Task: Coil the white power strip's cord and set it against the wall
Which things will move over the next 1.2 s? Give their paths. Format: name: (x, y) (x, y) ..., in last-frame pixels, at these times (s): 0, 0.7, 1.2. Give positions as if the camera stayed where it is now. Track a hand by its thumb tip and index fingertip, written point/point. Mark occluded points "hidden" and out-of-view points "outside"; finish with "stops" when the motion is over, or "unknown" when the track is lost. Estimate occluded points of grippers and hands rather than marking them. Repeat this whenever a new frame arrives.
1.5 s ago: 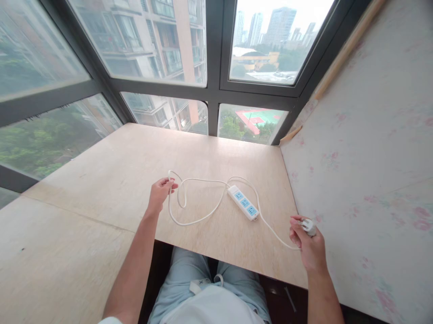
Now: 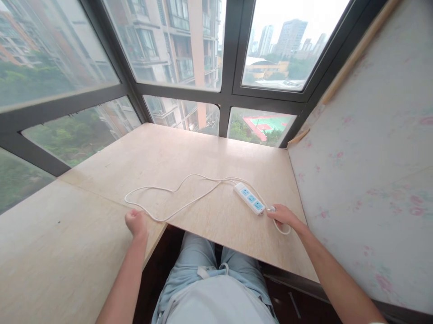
left hand: (145, 212)/(139, 208) (227, 192)/(225, 192) (223, 179)/(223, 180)
right hand: (271, 215)/(274, 219) (265, 209)/(270, 210) (255, 187)/(250, 179)

